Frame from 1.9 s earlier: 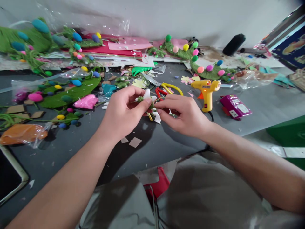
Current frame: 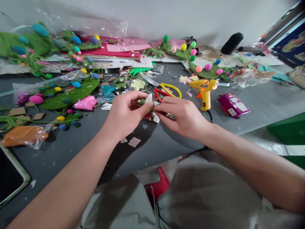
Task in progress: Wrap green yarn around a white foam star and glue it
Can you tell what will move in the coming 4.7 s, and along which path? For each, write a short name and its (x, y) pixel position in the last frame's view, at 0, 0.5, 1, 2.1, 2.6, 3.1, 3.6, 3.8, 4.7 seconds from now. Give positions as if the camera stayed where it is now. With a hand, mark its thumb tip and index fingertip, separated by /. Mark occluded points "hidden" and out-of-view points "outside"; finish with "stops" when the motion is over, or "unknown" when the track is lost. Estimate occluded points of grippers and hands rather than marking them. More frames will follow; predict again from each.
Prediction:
white foam star wrapped in green yarn: (149, 104) (151, 111) (158, 114) (151, 105) (155, 112) (155, 106) (152, 108) (153, 111) (151, 103)
left hand: (156, 104)/(154, 102) (161, 111)/(155, 109) (165, 116)/(162, 113) (158, 107)/(156, 104) (162, 115)/(161, 112) (161, 108)/(159, 103) (158, 112)/(157, 108) (160, 116)/(158, 113) (159, 106)/(155, 100)
right hand: (159, 112)/(155, 115) (159, 112)/(156, 113) (159, 112)/(163, 110) (159, 112)/(156, 115) (162, 108)/(163, 110) (158, 106)/(160, 109) (160, 115)/(156, 117) (161, 111)/(158, 114) (158, 114)/(157, 117)

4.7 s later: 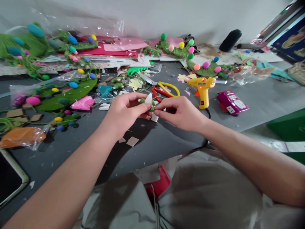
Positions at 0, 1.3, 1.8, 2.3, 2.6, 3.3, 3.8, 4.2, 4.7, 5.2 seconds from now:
white foam star wrapped in green yarn: (149, 102) (148, 103) (153, 109) (154, 107) (151, 104) (153, 109) (154, 108) (149, 103) (153, 108) (152, 103)
left hand: (157, 105)/(153, 99) (157, 106)/(153, 101) (158, 113)/(156, 108) (159, 110)/(158, 105) (157, 107)/(155, 101) (159, 113)/(157, 108) (161, 112)/(159, 107) (158, 106)/(153, 101) (161, 113)/(157, 108) (158, 106)/(155, 100)
right hand: (156, 113)/(155, 116) (157, 115)/(155, 118) (163, 107)/(158, 109) (158, 105)/(159, 108) (155, 112)/(157, 116) (164, 106)/(158, 109) (157, 110)/(159, 112) (155, 115)/(156, 119) (161, 105)/(158, 110) (158, 111)/(160, 116)

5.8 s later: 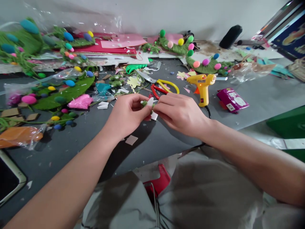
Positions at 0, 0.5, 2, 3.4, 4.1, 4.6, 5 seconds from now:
white foam star wrapped in green yarn: (150, 105) (155, 108) (154, 108) (154, 108) (148, 101) (151, 107) (154, 108)
left hand: (157, 107)/(154, 105) (160, 110)/(160, 107) (161, 111)/(158, 107) (161, 112)/(158, 108) (155, 102)/(152, 97) (158, 111)/(154, 106) (159, 112)/(157, 106)
right hand: (159, 110)/(156, 114) (162, 102)/(164, 106) (162, 103)/(161, 107) (164, 104)/(160, 108) (158, 108)/(153, 110) (160, 107)/(156, 112) (163, 103)/(162, 106)

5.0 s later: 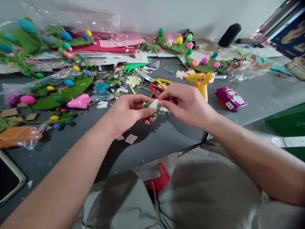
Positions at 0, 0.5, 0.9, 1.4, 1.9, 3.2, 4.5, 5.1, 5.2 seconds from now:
white foam star wrapped in green yarn: (153, 107) (148, 100) (147, 101) (152, 104) (147, 100) (148, 103) (151, 104) (149, 101) (148, 100)
left hand: (159, 111)/(156, 105) (152, 103)/(150, 96) (154, 101)/(150, 100) (156, 107)/(153, 101) (154, 103)/(149, 98) (155, 106)/(150, 103) (159, 107)/(153, 103) (153, 105)/(151, 98) (152, 104)/(150, 96)
right hand: (162, 102)/(161, 105) (156, 106)/(156, 108) (160, 109)/(157, 112) (161, 103)/(158, 106) (158, 110)/(155, 113) (160, 107)/(157, 110) (161, 103)/(158, 106) (157, 100)/(158, 106) (156, 103)/(157, 107)

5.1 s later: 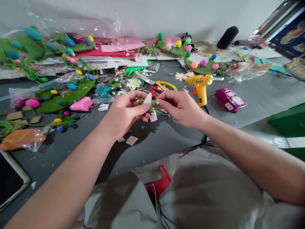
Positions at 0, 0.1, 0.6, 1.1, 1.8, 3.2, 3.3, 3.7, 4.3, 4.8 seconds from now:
white foam star wrapped in green yarn: (148, 103) (148, 102) (148, 105) (153, 108) (148, 103) (148, 103) (148, 104) (149, 107) (150, 109) (149, 107)
left hand: (152, 107)/(151, 100) (152, 106)/(150, 99) (156, 108)/(151, 104) (159, 110)/(155, 105) (154, 104)/(149, 101) (155, 105)/(150, 102) (155, 106)/(150, 103) (157, 109)/(150, 105) (158, 117)/(154, 107) (157, 114)/(152, 105)
right hand: (157, 102)/(157, 108) (156, 105)/(157, 109) (157, 112)/(155, 115) (157, 106)/(159, 109) (157, 109)/(155, 113) (155, 110)/(155, 114) (157, 110)/(157, 115) (158, 110)/(156, 114) (160, 112)/(159, 114) (161, 111)/(159, 111)

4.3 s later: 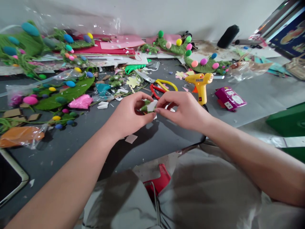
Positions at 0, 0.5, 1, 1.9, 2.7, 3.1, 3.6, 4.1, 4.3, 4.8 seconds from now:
white foam star wrapped in green yarn: (150, 107) (149, 105) (148, 100) (146, 98) (149, 99) (149, 99) (148, 98) (148, 98) (152, 101) (155, 105)
yellow hot glue gun: (200, 83) (200, 83) (200, 83) (206, 91) (198, 101) (197, 103) (205, 85) (201, 85) (202, 79) (202, 79)
left hand: (158, 115)/(154, 105) (157, 112)/(152, 103) (155, 105)/(151, 97) (153, 105)/(149, 95) (157, 106)/(152, 95) (158, 107)/(152, 95) (156, 106)/(151, 96) (155, 105)/(150, 95) (161, 108)/(155, 98) (165, 111)/(159, 102)
right hand: (160, 110)/(159, 112) (161, 109)/(159, 109) (210, 95)/(211, 97) (189, 103)/(190, 104) (183, 116)/(179, 112) (182, 115)/(181, 110) (194, 93)/(197, 95) (199, 104)/(205, 99) (184, 113)/(187, 99) (161, 108)/(162, 98)

